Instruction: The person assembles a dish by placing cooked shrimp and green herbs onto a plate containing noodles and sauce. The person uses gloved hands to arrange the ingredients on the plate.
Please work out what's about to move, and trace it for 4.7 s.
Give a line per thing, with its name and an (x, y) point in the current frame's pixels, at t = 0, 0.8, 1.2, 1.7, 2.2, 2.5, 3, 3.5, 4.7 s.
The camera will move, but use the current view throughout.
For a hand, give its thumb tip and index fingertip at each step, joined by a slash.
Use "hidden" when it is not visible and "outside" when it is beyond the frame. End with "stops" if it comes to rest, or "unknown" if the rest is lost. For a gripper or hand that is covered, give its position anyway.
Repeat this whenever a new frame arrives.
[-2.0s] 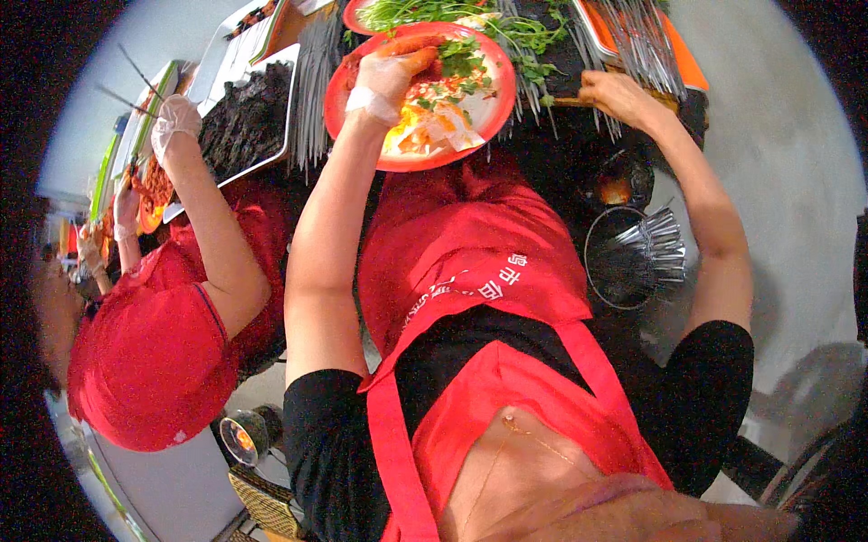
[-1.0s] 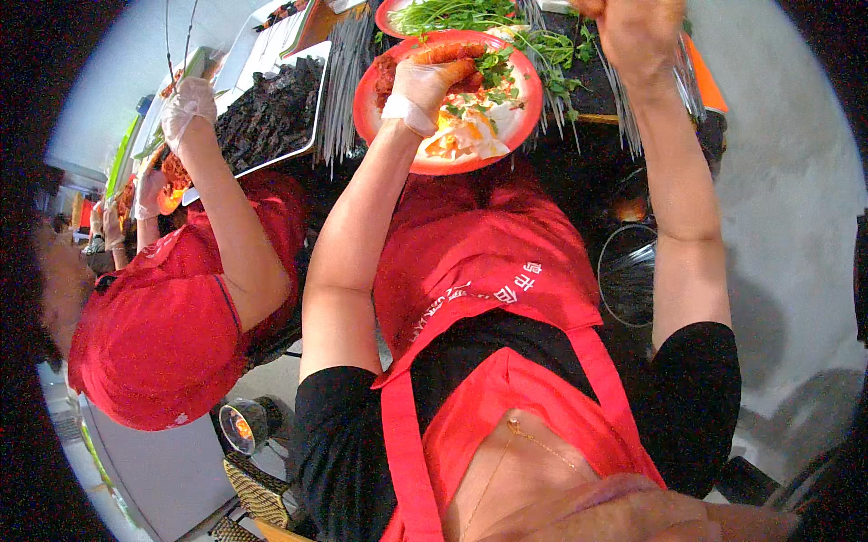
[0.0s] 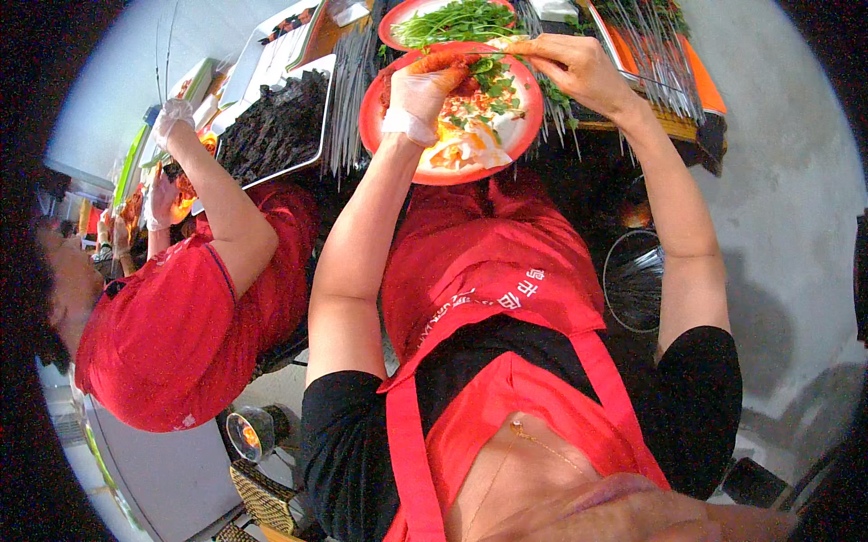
metal skewer: (583, 64) (587, 76) (586, 76) (586, 68) (589, 70) (594, 67) (595, 75) (591, 78) (597, 127)
meat and cilantro roll: (475, 73) (479, 78) (472, 83) (472, 67) (469, 59) (468, 57) (467, 59) (473, 59) (458, 71)
left hand: (464, 66)/(470, 55) (467, 78)/(478, 69) (460, 65)/(469, 61) (469, 70)/(475, 62) (462, 65)/(462, 48) (458, 65)/(463, 50) (457, 64)/(461, 49) (460, 63)/(465, 51) (442, 59)/(443, 48)
right hand: (533, 65)/(518, 52) (529, 79)/(519, 68) (532, 80)/(520, 67) (540, 76)/(528, 61) (540, 72)/(526, 57) (548, 66)/(537, 51) (552, 77)/(533, 59) (541, 75)/(519, 56) (527, 94)/(520, 85)

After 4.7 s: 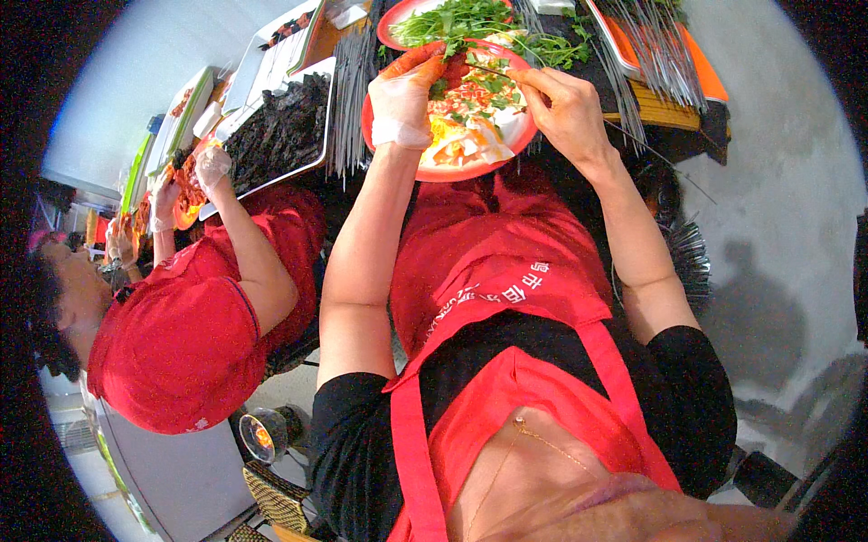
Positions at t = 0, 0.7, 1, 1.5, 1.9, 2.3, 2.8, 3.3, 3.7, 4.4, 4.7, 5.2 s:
metal skewer: (597, 118) (586, 124) (574, 128) (568, 145) (569, 142) (575, 68) (645, 18) (646, 32) (651, 32) hidden hidden hidden
meat and cilantro roll: (456, 68) (457, 63) (454, 56) (453, 50) (463, 47) (435, 19) outside outside outside hidden hidden hidden
left hand: (439, 57)/(440, 45) (445, 56)/(448, 45) (441, 61)/(439, 47) (435, 64)/(431, 47) (440, 59)/(441, 40) (421, 20)/outside (420, 67)/(419, 60) (422, 78)/(427, 73) (426, 85)/(430, 77) (427, 78)/(431, 73) (424, 74)/(427, 66) (420, 80)/(422, 73)
right hand: (525, 88)/(517, 79) (517, 85)/(505, 73) (505, 89)/(499, 78) (487, 86)/(482, 80) (468, 77)/(465, 62) (528, 56)/(523, 42) outside (616, 4)/(618, 3) (629, 3)/(628, 2) (498, 20)/(501, 19) (491, 31)/(492, 32) (502, 3)/(503, 3)

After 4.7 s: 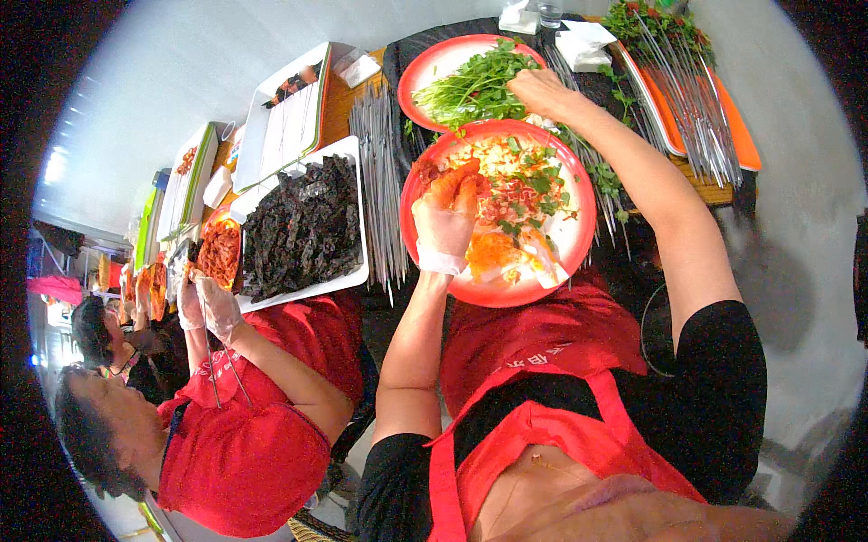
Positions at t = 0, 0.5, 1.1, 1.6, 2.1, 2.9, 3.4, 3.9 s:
left hand: (469, 180)/(471, 168) (464, 184)/(465, 175) (462, 185)/(464, 175) (474, 149)/(477, 142) (526, 142)/(529, 136) (532, 151)/(543, 151) (530, 151)/(541, 150) (550, 166)/(551, 170)
right hand: (524, 96)/(524, 95) (536, 62)/(536, 61) (470, 93)/(471, 89) (546, 51)/(550, 50) (558, 120)/(564, 112) (562, 170)/(557, 162) (589, 153)/(569, 135) (576, 145)/(573, 137)

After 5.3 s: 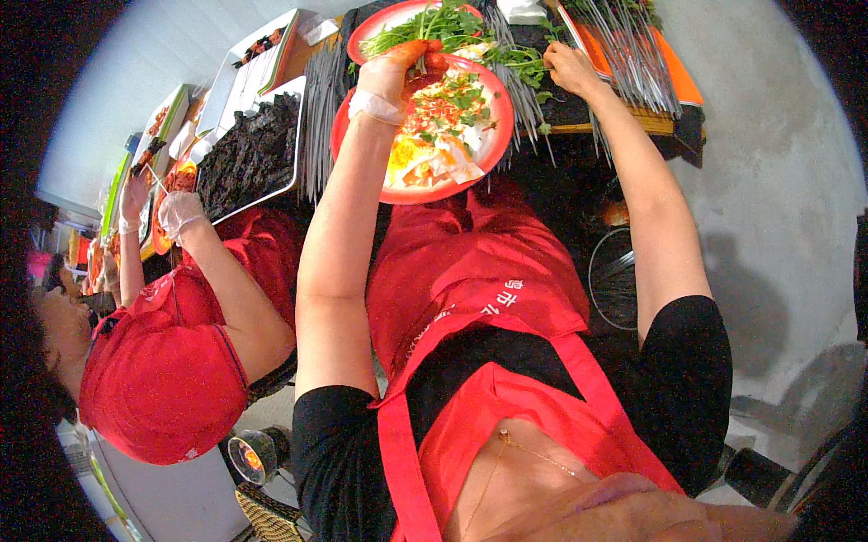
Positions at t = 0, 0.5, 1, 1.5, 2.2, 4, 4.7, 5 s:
bunch of cilantro sprigs: (522, 62) (513, 58) (469, 88) (469, 73) (494, 84) (468, 57) (452, 55) (434, 63)
left hand: (419, 42)/(432, 46) (440, 49)/(449, 50) (442, 90)/(447, 64) (447, 70)/(439, 70) (431, 51)/(429, 50) (424, 55)/(431, 53) (437, 74)/(438, 74) (415, 89)/(414, 85)
right hand: (552, 68)/(551, 64) (521, 38)/(522, 41) (454, 71)/(458, 73) (463, 63)/(451, 45) (465, 41)/(474, 43) (459, 60)/(460, 59) (453, 63)/(443, 55) (516, 36)/(519, 21)

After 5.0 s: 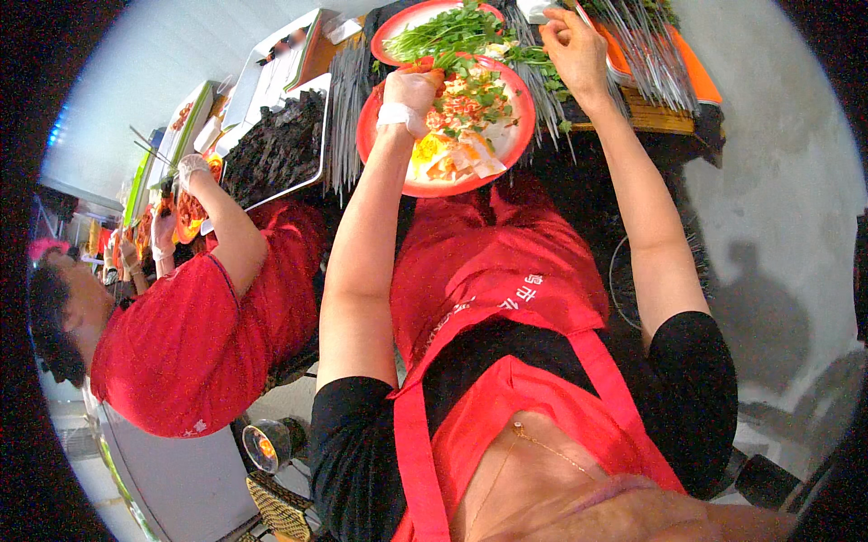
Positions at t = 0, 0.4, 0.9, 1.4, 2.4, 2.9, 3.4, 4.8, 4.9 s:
bunch of cilantro sprigs: (453, 62) (463, 52) (451, 58) (420, 43) (475, 71) (475, 74) (480, 80) (455, 95) (454, 92)
marinated meat slice: (434, 73) (437, 73) (430, 74) (397, 59) hidden hidden hidden (433, 97) (436, 95)
left hand: (435, 88)/(434, 84) (444, 70)/(447, 76) (433, 75)/(436, 72) (404, 65)/(395, 56) (376, 101)/(366, 94) (391, 76)/(391, 80) (415, 67)/(417, 68) (441, 82)/(443, 78) (441, 76)/(449, 75)
right hand: (531, 34)/(533, 20) (480, 62)/(475, 42) (462, 64)/(456, 61) (407, 44)/(402, 40) (478, 61)/(474, 61) (484, 69)/(478, 67) (491, 77)/(486, 75) (466, 97)/(465, 95) (460, 91)/(461, 89)

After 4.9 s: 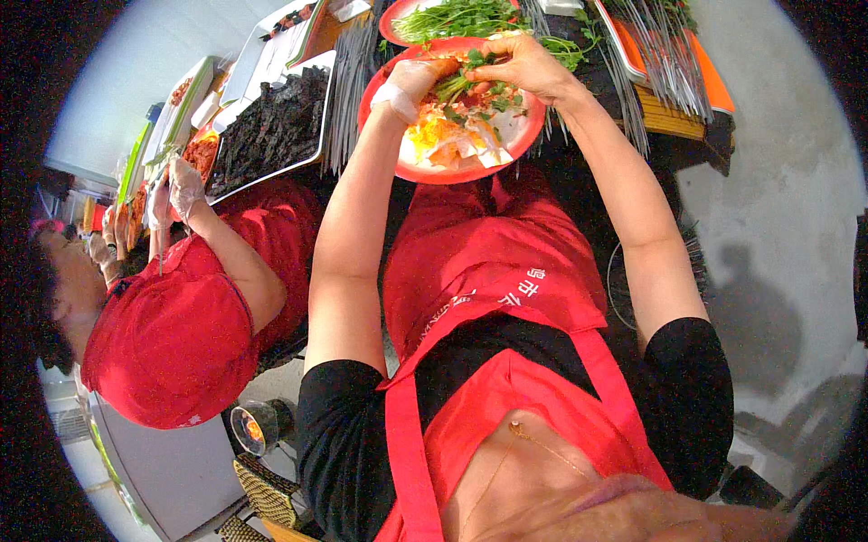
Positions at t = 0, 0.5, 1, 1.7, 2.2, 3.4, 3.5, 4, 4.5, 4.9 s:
bunch of cilantro sprigs: (464, 76) (486, 55) (490, 67) (500, 57) (493, 62) (504, 50) (503, 51) (510, 52) stops
marinated meat slice: (445, 79) (463, 75) (462, 81) (473, 81) (471, 75) (479, 69) (478, 70) (479, 79) (482, 78) (484, 71)
metal skewer: hidden hidden hidden (628, 126) hidden (589, 67) (589, 68) (594, 80) stops
left hand: (451, 59)/(459, 58) (463, 65)/(472, 49) (460, 65)/(468, 56) (472, 62)/(483, 52) (469, 60)/(473, 52) (478, 56)/(480, 45) (478, 58)/(481, 46) (472, 63)/(483, 55) (476, 61)/(483, 55) (479, 59)/(485, 50)
right hand: (471, 76)/(472, 74) (479, 66)/(480, 54) (615, 108)/(611, 103) (601, 111)/(587, 98) outside (524, 69)/(518, 57) (523, 69)/(517, 60) (528, 79)/(522, 68) (538, 80)/(523, 65) (546, 79)/(525, 63)

